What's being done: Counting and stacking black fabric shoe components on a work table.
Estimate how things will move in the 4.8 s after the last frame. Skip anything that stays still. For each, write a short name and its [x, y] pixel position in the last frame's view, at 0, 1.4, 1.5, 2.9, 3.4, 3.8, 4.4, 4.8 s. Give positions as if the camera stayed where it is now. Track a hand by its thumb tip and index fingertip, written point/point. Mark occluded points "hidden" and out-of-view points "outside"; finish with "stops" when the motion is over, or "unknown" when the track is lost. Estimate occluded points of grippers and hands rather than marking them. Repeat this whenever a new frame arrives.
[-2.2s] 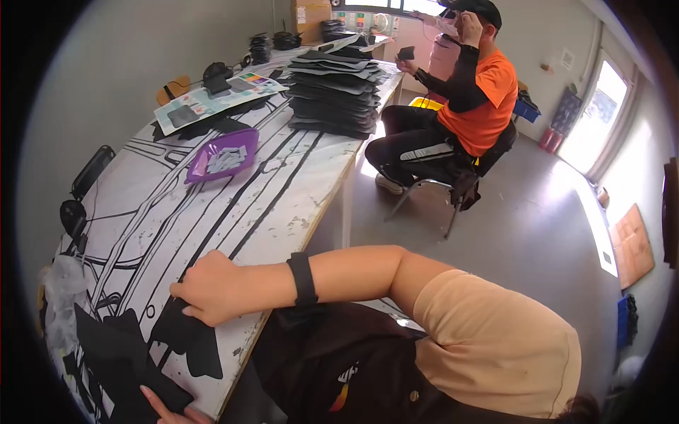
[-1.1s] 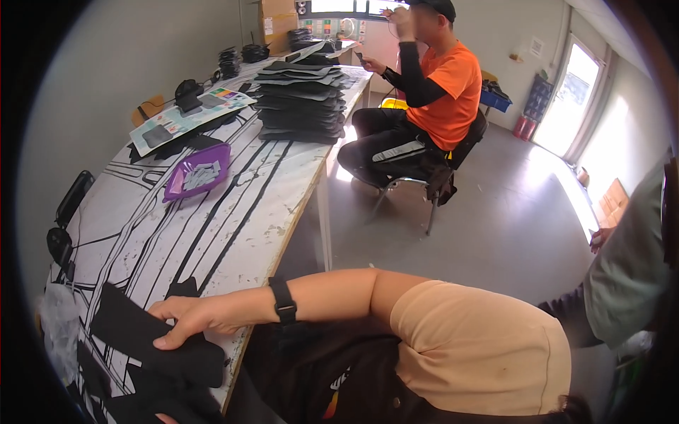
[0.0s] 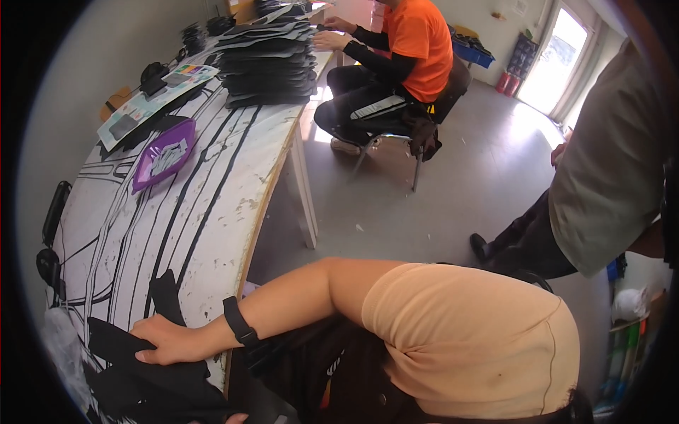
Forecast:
stack of black fabric pieces: [159, 405] [162, 420] [164, 423] [176, 400] [173, 398] [179, 405] [179, 391] [186, 412]
black fabric piece: [143, 360] [152, 392] [149, 383] [130, 329] [135, 325] [136, 339] [98, 305] [187, 395]
left hand: [229, 408]/[180, 392] [176, 409]/[175, 397] [174, 413]/[174, 401] [202, 393]/[189, 381] [199, 394]/[184, 384] [205, 394]/[189, 384] [185, 394]/[184, 385] [202, 395]/[183, 386]
right hand: [145, 361]/[140, 349] [158, 385]/[145, 370] [152, 377]/[141, 361] [135, 335]/[125, 316] [133, 324]/[131, 327] [140, 341]/[129, 326] [105, 311]/[106, 320] [186, 388]/[185, 382]

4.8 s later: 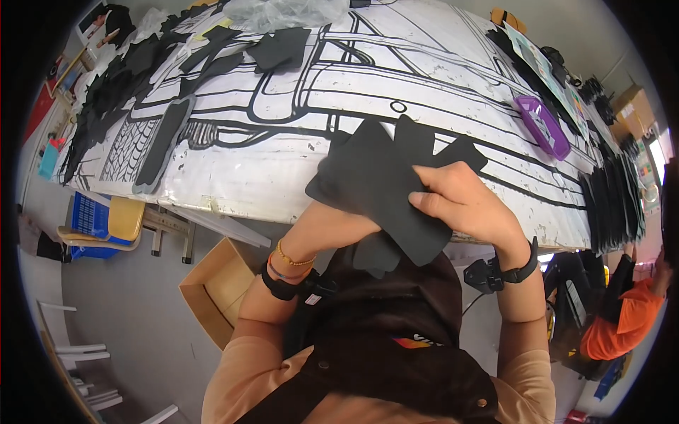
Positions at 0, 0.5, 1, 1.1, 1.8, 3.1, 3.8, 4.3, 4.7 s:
stack of black fabric pieces: [355, 182] [368, 185] [382, 189] [393, 177] [358, 164] [513, 327] [474, 200] [476, 200] [478, 192]
black fabric piece: [390, 191] [388, 193] [410, 147] [412, 130] [629, 196] [626, 256] [491, 207] hidden hidden
left hand: [398, 211]/[397, 184] [398, 219]/[395, 197] [383, 193]/[382, 172] [382, 179]/[377, 154] [340, 158]/[334, 143] [475, 331]/[557, 279] [477, 171]/[465, 164] [473, 164]/[462, 182] [486, 170]/[478, 154]
right hand: [414, 196]/[404, 188] [415, 198]/[418, 191] [426, 162]/[434, 175] [429, 156]/[440, 172] [625, 168]/[627, 169] [641, 214]/[639, 226] [523, 194]/[511, 192] [506, 192]/[500, 191] [519, 183]/[513, 171]

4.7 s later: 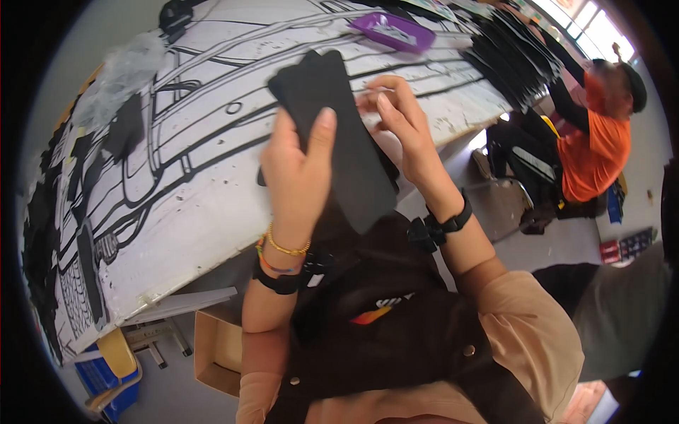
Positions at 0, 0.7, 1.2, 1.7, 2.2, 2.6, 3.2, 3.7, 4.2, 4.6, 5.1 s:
stack of black fabric pieces: [339, 138] [480, 108] [545, 136] [506, 148] [395, 253] [441, 192] [442, 174] [443, 162] [401, 163] [393, 150] [382, 157]
left hand: [330, 113]/[318, 103] [409, 207]/[420, 186] [473, 252]/[484, 223] [196, 41]/[202, 32] [172, 33]/[172, 30] [129, 37]/outside unknown
right hand: [378, 101]/[370, 94] [493, 87]/[490, 81] [556, 95]/[559, 112] [487, 155]/[485, 145] [430, 258]/[410, 233] [433, 211]/[416, 203] [440, 194]/[380, 153] [468, 170]/[402, 142] [431, 177]/[388, 148] [429, 157]/[389, 129] [402, 174]/[377, 145]

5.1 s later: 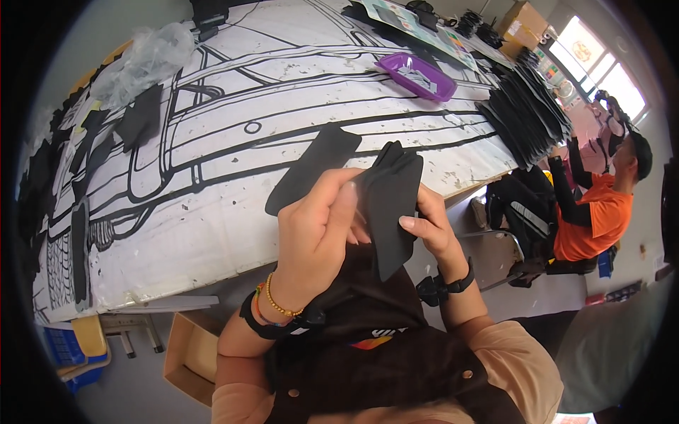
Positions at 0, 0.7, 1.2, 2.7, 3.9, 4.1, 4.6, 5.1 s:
stack of black fabric pieces: [389, 204] [300, 222] [275, 237] [258, 242] [158, 141] [203, 147] [220, 166] [251, 183]
black fabric piece: [312, 167] [312, 167] [312, 167] [312, 167] [312, 167] [307, 183] [316, 179] [297, 209]
left hand: [354, 194]/[365, 181] [252, 194]/[250, 174] [215, 221]/[221, 191] [217, 255]/[174, 210] [154, 98]/[184, 109] [209, 103]/[223, 121] [211, 119]/[242, 137] [228, 135]/[275, 133]
right hand: [405, 222]/[385, 189] [332, 271]/[338, 244] [324, 290]/[330, 265] [303, 293]/[282, 236] [316, 184]/[309, 165] [335, 177]/[318, 154] [329, 164]/[310, 158] [276, 192]/[273, 186]

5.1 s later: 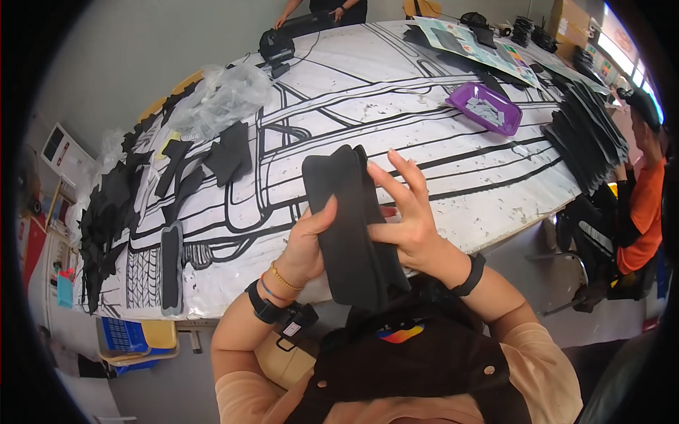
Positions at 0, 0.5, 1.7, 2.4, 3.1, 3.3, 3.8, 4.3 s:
stack of black fabric pieces: [350, 228] [336, 209] hidden hidden [311, 160] [316, 150] [324, 154] [336, 220]
left hand: [330, 191]/[368, 185] [317, 187]/[329, 174] [302, 188]/[298, 164] [300, 188]/[270, 164] [300, 182]/[259, 159] [300, 186]/[268, 163] [273, 190]/[297, 167] [272, 189]/[275, 180]
right hand: [370, 234]/[368, 230] [379, 230]/[368, 224] [329, 242]/[338, 219] [324, 246]/[327, 211] [313, 185]/[307, 159] [316, 173]/[306, 155] [328, 181]/[306, 174] [329, 185]/[301, 172]

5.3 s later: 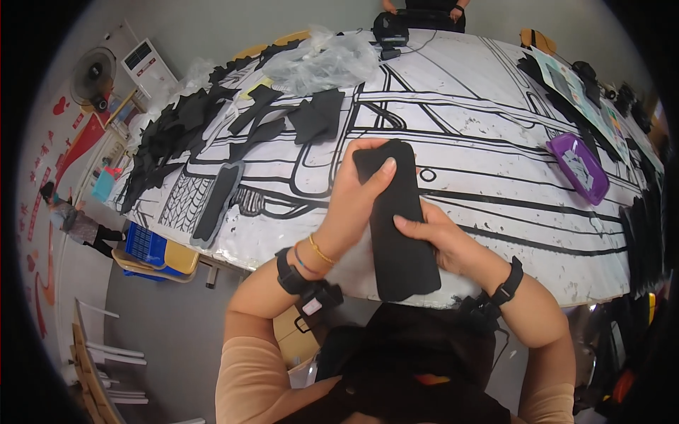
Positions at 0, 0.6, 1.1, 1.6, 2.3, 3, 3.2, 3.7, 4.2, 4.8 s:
stack of black fabric pieces: [400, 220] [423, 186] [437, 172] [451, 159] [463, 162] [434, 182] [438, 181] [434, 172] [424, 178] [418, 151]
small bunch of black fabric pieces: [316, 117] [326, 113] [346, 98] [409, 160] [413, 157] hidden hidden hidden hidden hidden
left hand: [384, 156]/[382, 142] [324, 118]/[300, 124] [350, 108]/[343, 95] [425, 180]/[420, 147] [427, 185]/[422, 152] [411, 157]/[419, 159] [426, 177]/[419, 175] [416, 169]/[412, 147] [405, 166]/[395, 143] [450, 167]/[444, 136]
right hand: [396, 216]/[386, 197] [422, 178]/[414, 174] [437, 164]/[430, 155] [451, 154]/[441, 146] [475, 153]/[445, 142] [455, 154]/[438, 153] [440, 161]/[445, 147] [450, 160]/[456, 141] [447, 158]/[431, 135] [450, 155]/[403, 158]

